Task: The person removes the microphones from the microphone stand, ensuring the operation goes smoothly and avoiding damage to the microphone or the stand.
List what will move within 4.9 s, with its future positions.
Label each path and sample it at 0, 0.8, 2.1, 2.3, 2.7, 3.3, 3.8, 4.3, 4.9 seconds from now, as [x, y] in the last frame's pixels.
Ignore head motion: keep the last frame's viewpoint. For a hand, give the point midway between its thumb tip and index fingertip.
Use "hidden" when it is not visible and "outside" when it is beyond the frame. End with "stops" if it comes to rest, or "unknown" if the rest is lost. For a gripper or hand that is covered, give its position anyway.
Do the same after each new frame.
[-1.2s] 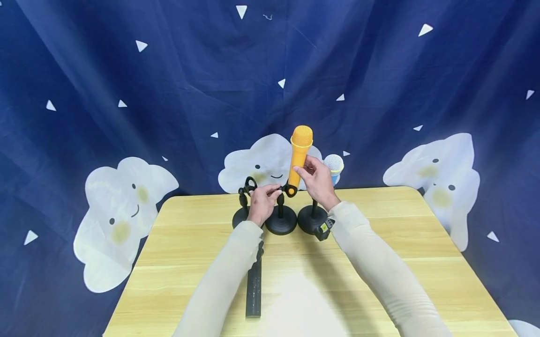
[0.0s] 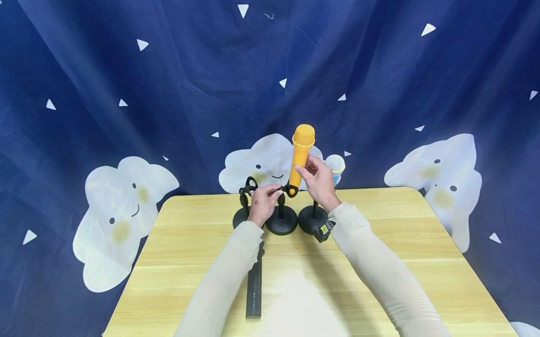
yellow toy microphone: [300, 158] [300, 157] [300, 153] [301, 152] [301, 152] [301, 150] [302, 149] stops
right hand: [296, 161] [297, 159] [298, 155] [298, 155] [298, 154] [298, 152] stops

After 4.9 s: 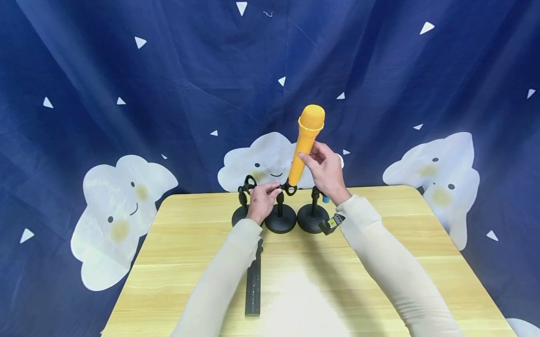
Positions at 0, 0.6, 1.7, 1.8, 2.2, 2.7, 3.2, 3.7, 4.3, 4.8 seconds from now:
yellow toy microphone: [304, 146] [307, 149] [304, 163] [304, 165] [302, 171] [301, 175] [300, 181] [299, 185] [298, 190] [298, 195]
right hand: [300, 148] [303, 152] [301, 168] [301, 170] [299, 173] [298, 178] [297, 182] [296, 187] [295, 191] [295, 196]

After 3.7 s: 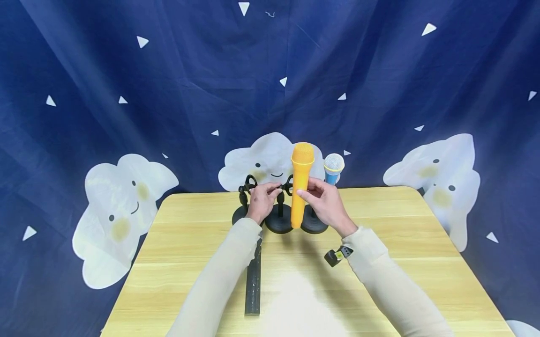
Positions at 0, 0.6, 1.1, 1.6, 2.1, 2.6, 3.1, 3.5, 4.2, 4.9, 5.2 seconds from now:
yellow toy microphone: [300, 185] [298, 190] [299, 196] [297, 199] [296, 202] [295, 207] [294, 214] [294, 217] [292, 223] [292, 229] [292, 230]
right hand: [297, 187] [295, 191] [296, 196] [295, 199] [293, 202] [293, 206] [292, 213] [291, 216] [291, 220] [290, 226] [290, 227]

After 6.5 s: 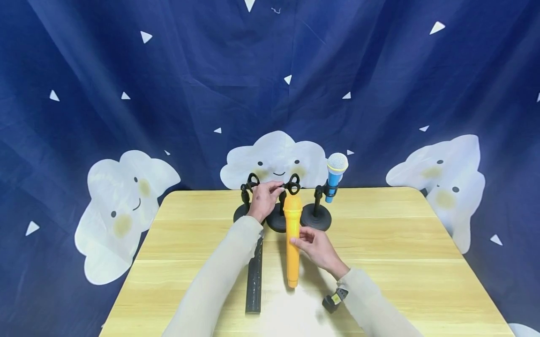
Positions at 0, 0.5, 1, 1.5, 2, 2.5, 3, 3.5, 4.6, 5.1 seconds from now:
yellow toy microphone: [292, 242] [292, 244] [292, 249] [291, 253] [291, 258] [290, 262] [289, 263] [287, 262] stops
right hand: [291, 237] [291, 239] [291, 244] [290, 247] [290, 251] [287, 255] [286, 256] [285, 256] stops

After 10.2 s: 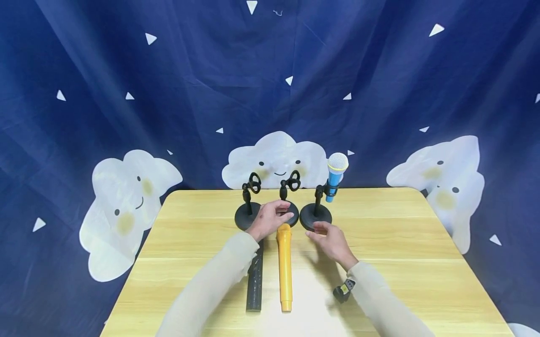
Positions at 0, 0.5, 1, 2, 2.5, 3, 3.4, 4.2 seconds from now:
left hand: [291, 210] [297, 209] [302, 205] [309, 198] [316, 193] stops
right hand: [310, 229] [319, 219] [326, 212] [337, 198] [342, 189] [343, 182] [340, 179] [335, 178]

